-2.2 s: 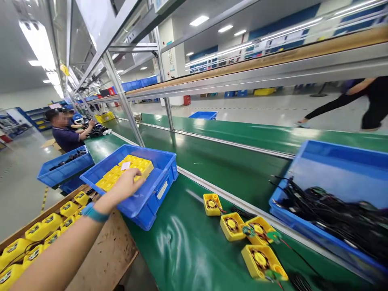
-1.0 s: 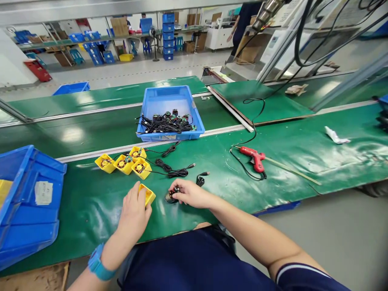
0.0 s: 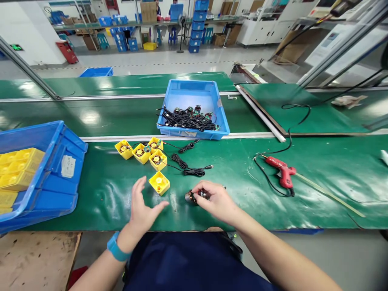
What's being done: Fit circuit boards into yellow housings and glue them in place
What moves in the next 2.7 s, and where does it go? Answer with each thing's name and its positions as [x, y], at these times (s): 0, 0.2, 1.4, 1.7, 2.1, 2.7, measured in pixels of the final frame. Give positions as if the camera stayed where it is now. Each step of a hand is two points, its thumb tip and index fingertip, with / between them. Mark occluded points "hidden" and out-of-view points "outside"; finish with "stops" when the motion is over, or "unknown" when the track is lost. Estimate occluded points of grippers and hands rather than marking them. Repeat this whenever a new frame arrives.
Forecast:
yellow plastic housing: [159, 183] [161, 181] [174, 186] stops
motor coil with circuit board and cable: [194, 196] [194, 193] [177, 187] stops
left hand: [166, 199]/[149, 179] [165, 193]/[155, 172] [179, 193]/[173, 182] stops
right hand: [193, 195]/[192, 197] [194, 192]/[193, 193] [179, 187]/[175, 186] [178, 187]/[174, 184] [183, 189]/[179, 181] [178, 190]/[173, 182]

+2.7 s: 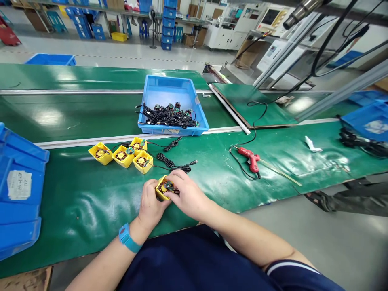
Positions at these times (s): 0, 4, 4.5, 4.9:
yellow plastic housing: hidden hidden outside [13, 232]
left hand: [170, 194]/[161, 184] outside outside [5, 256]/outside

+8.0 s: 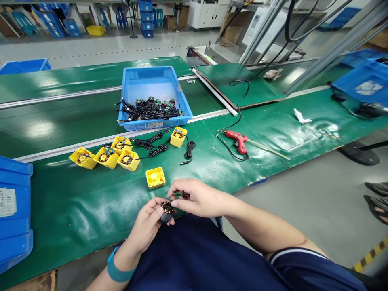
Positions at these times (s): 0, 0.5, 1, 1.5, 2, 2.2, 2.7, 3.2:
motor coil with circuit board and cable: [168, 210] [170, 189] [152, 180] stops
left hand: [163, 207]/[167, 205] [159, 199]/[144, 177] [155, 189]/[148, 179] [151, 186]/[146, 181] [153, 186]/[144, 178] [153, 187]/[144, 178] [155, 189]/[146, 175] [155, 189]/[148, 177]
right hand: [174, 205]/[171, 202] [170, 198]/[170, 183] [154, 184]/[150, 180] [147, 186]/[150, 182] [152, 182]/[149, 179] [156, 180]/[151, 178] stops

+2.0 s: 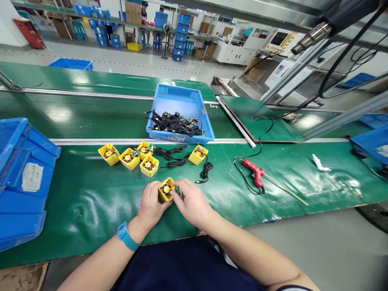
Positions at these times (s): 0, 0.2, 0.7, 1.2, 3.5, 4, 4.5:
motor coil with circuit board and cable: hidden hidden hidden hidden hidden [201, 105] [237, 75]
left hand: [170, 196]/[164, 186] [170, 196]/[165, 185] [171, 199]/[167, 182] [172, 199]/[168, 185] [192, 155]/[197, 140] [185, 118]/[181, 115] [187, 117]/[183, 117]
right hand: [173, 191]/[170, 187] [177, 191]/[171, 187] [178, 186]/[171, 184] [176, 188]/[171, 185] [185, 116]/[186, 116] [197, 101]/[198, 102] [234, 76]/[240, 70]

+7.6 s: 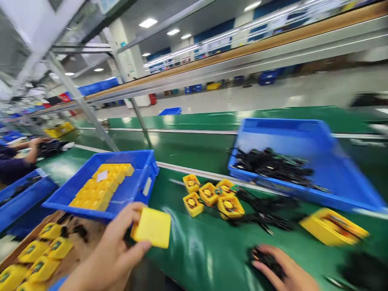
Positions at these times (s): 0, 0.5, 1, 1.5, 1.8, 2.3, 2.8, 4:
yellow plastic housing: [152, 227] [264, 258] [270, 263] [279, 265] [279, 265] [279, 265] [268, 263] [259, 256]
motor coil with circuit board and cable: hidden [289, 265] [291, 276] outside outside outside [276, 261] [261, 256]
left hand: [144, 237]/[143, 226] [270, 278]/[254, 233] [271, 278]/[257, 241] outside outside outside outside/[254, 231] [265, 272]/[256, 244]

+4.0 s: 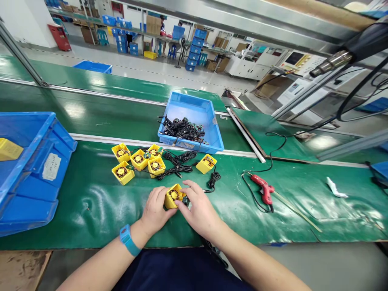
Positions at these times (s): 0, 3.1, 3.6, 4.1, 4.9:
yellow plastic housing: [173, 196] [85, 188] hidden hidden hidden
motor coil with circuit board and cable: [176, 196] [86, 187] hidden hidden hidden
motor coil with circuit board and cable: hidden hidden [218, 126] [277, 90] [274, 116]

